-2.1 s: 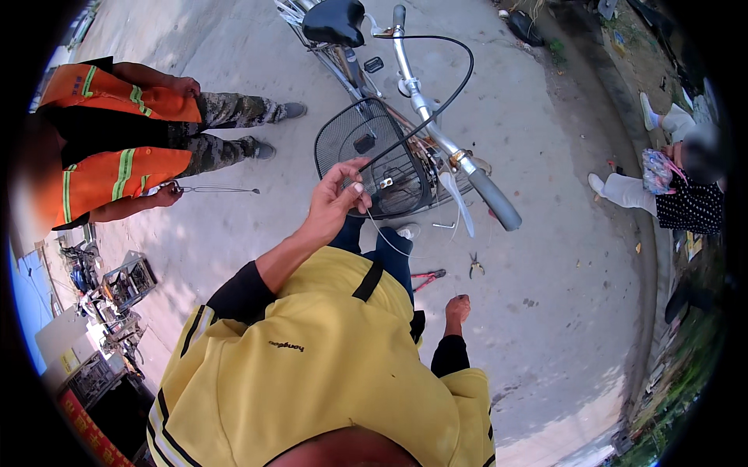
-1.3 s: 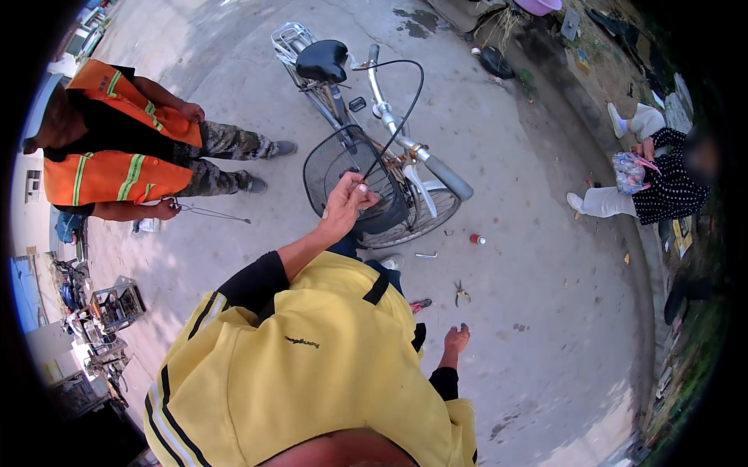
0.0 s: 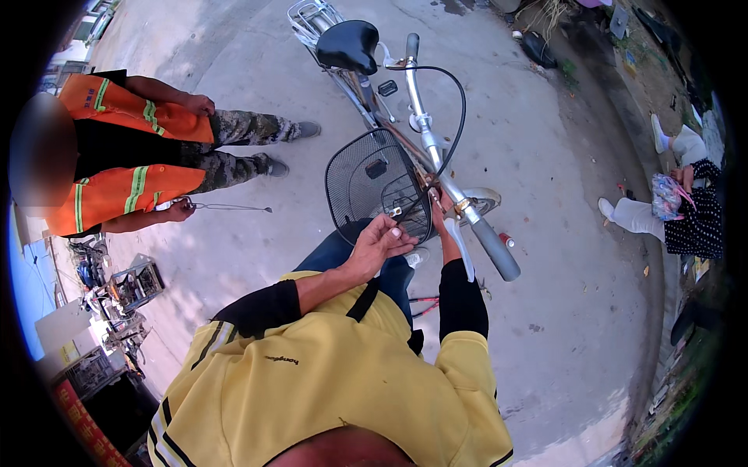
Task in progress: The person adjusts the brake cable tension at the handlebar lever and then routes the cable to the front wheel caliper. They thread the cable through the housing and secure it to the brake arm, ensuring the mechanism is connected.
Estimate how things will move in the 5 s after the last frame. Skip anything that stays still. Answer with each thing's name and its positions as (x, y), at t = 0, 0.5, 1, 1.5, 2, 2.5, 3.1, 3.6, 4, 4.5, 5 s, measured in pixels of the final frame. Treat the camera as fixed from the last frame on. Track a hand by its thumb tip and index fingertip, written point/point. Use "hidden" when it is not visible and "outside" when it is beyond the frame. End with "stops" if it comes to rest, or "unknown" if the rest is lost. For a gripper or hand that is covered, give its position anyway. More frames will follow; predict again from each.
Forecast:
thin steel brake cable: (418, 238) (436, 240) (450, 242) (460, 243) (453, 253) (432, 251) (433, 274) (429, 275) (410, 267) (449, 255) (542, 274)
black cable housing: (463, 114) (465, 117) (345, 144) (370, 123) (368, 121) (352, 119) (346, 119) (360, 122) (355, 131) (385, 151) (371, 139)
left hand: (398, 230)/(396, 232) (415, 240)/(418, 237) (403, 191)/(410, 192) (412, 177)/(414, 176) (412, 174)/(413, 171) (394, 168)/(400, 161) (400, 168)/(397, 163) (396, 170)/(400, 162) (401, 164)/(396, 162) (406, 158)/(401, 155) (398, 150)/(393, 149)
right hand: (434, 196)/(433, 186) (442, 208)/(444, 205) (468, 248)/(471, 249) (465, 278)/(468, 280) (456, 276)/(459, 279) (450, 268)/(450, 271) (459, 308)/(458, 312) (460, 397)/(460, 396) (475, 445)/(473, 447) (528, 348)/(522, 346) (513, 282)/(508, 280)

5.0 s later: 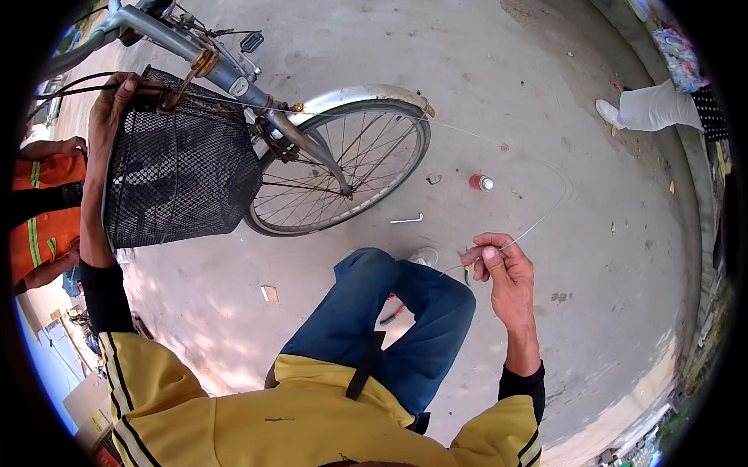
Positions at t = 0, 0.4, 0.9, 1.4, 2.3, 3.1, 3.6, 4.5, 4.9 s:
thin steel brake cable: (549, 210) (471, 278) (390, 339) (391, 356) (425, 266) (363, 237) (334, 197) (301, 211) (298, 199)
black cable housing: (70, 91) (80, 101) (178, 90) stops
small dark cable adjuster: hidden hidden hidden hidden hidden hidden (430, 107) (374, 140) (386, 151)
left hand: (131, 79)/(142, 83) (146, 95)/(159, 87) (231, 366)/(221, 345) (294, 445)/(304, 444) (407, 279)/(409, 277) (357, 252)/(362, 231) (307, 209)/(303, 209) (263, 245)/(270, 251) (257, 238)/(265, 242)
right hand: (486, 246)/(475, 243) (458, 345)/(455, 343) (443, 419)/(442, 405) outside/(428, 463) (454, 165)/(450, 166) (438, 91)/(440, 86) (429, 110)/(425, 100) (384, 135)/(368, 137) (389, 156)/(383, 142)

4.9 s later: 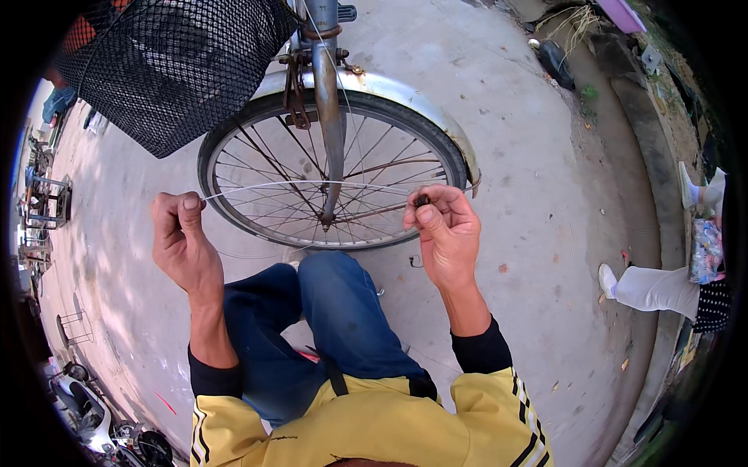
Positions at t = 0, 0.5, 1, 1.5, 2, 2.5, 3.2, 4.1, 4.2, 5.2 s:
thin steel brake cable: (275, 183) (265, 192) (264, 200) (325, 239) (316, 267) (471, 283) (434, 256) (420, 264) (424, 258) (378, 204)
small dark cable adjuster: (422, 201) (419, 204) (416, 208) (377, 236) (386, 284) (365, 282) hidden hidden hidden hidden
left hand: (190, 193)/(197, 207) (192, 197)/(197, 210) (197, 206)/(199, 217) (289, 231)/(280, 225) (381, 303)/(380, 276) (371, 297)/(364, 284) (369, 285)/(365, 274) (386, 232)/(392, 220) (381, 219)/(385, 208) (328, 54)/(316, 41)
right hand: (422, 208)/(425, 188) (410, 216)/(423, 195) (405, 219)/(419, 203) (381, 243)/(387, 232) (389, 282)/(396, 278) (595, 312)/(594, 294) (550, 347)/(551, 346) (454, 322)/(441, 325) (452, 322)/(440, 324) (420, 334)/(415, 334)

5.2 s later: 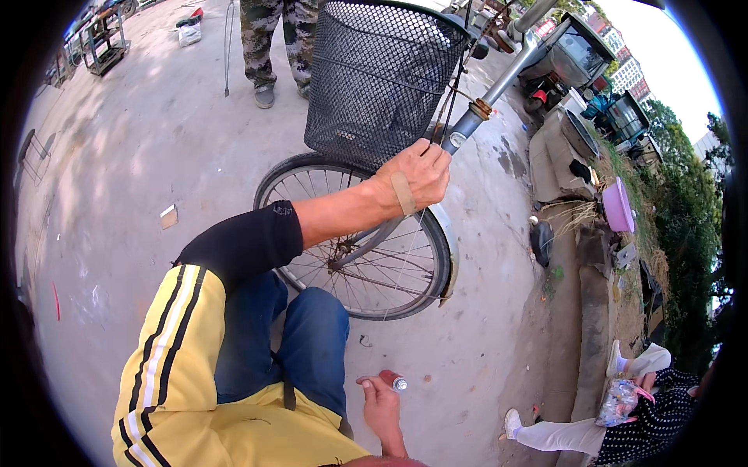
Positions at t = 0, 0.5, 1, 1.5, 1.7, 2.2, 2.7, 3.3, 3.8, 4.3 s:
thin steel brake cable: (401, 274) (410, 279) (432, 287) (426, 287) (430, 365) (506, 184) (525, 146) (446, 191) (383, 179) (432, 159)
black cable housing: (453, 93) (464, 72) (463, 76) (456, 69) (464, 72) (463, 70) (465, 71) (462, 72) stops
left hand: (432, 178)/(432, 167) (441, 147)/(437, 143) (446, 142)/(446, 140) (444, 130)/(445, 128) (442, 128)/(446, 128) (445, 131)/(445, 131) (454, 143)/(446, 136) stops
right hand: (365, 382)/(359, 382) (380, 390)/(373, 389) (398, 440)/(395, 438) (396, 435)/(393, 432) (454, 390)/(454, 385) (578, 220)/(577, 206) (559, 167)/(556, 157) (384, 177)/(389, 176) (395, 171)/(397, 169) (448, 154)/(449, 155)

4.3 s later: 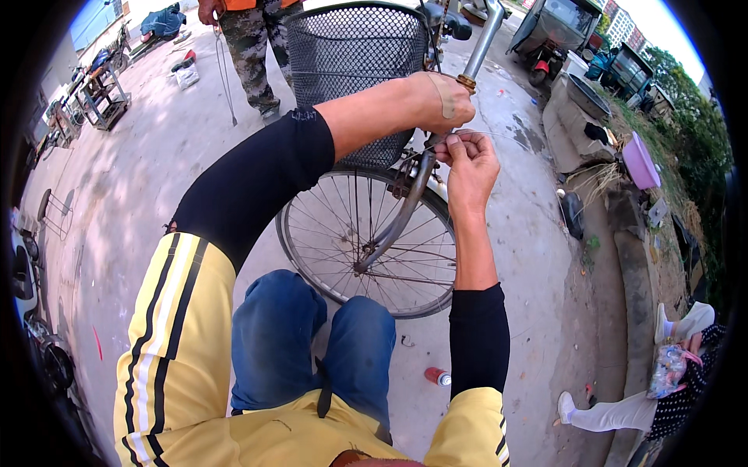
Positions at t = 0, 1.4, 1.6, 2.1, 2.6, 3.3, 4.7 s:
thin steel brake cable: (432, 146) (407, 148) (391, 173) (380, 180) (374, 185) (317, 286) (384, 255)
left hand: (447, 121)/(441, 117) (447, 118)/(437, 116) (443, 117)/(438, 114) (434, 117)/(434, 116) (432, 118)/(433, 117) (434, 117)/(431, 118) (419, 128)/(414, 126)
right hand: (446, 138)/(447, 138) (414, 145)/(417, 144) (402, 163)/(408, 162) (390, 162)/(391, 158) (396, 156)/(391, 158) (339, 316)/(334, 306) (424, 397)/(428, 390)

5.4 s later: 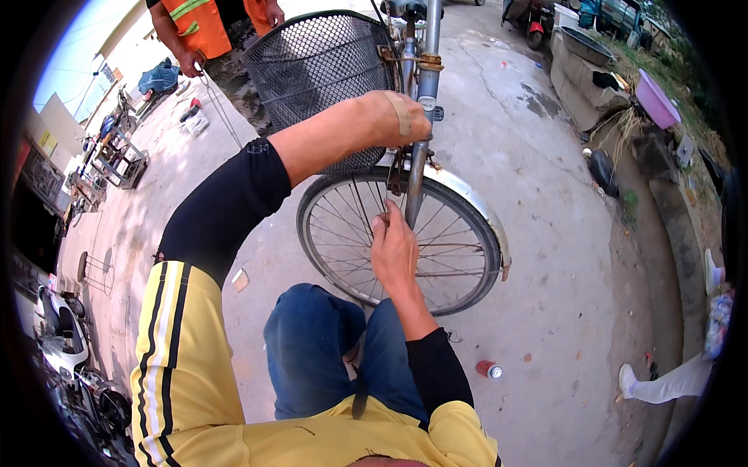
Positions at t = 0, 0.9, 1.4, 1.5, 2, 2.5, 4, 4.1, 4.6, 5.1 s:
thin steel brake cable: (390, 193) (404, 192) (405, 198) (407, 200) (406, 211) (418, 217) (419, 215) stops
left hand: (404, 132)/(400, 133) (408, 137)/(406, 137) (409, 138)/(409, 135) (412, 139)/(411, 137) (410, 148)/(402, 146) (409, 207)/(416, 192) (422, 195)/(425, 177) (421, 194)/(424, 178) (422, 195)/(416, 175) (426, 192)/(418, 173)
right hand: (378, 221)/(388, 204) (412, 220)/(408, 211) (411, 221)/(407, 211) (413, 221)/(409, 210) (410, 230)/(407, 223) (414, 224)/(411, 219) (421, 242)/(417, 239) (420, 241)/(417, 239) (421, 240)/(419, 235) (423, 234)/(423, 231)

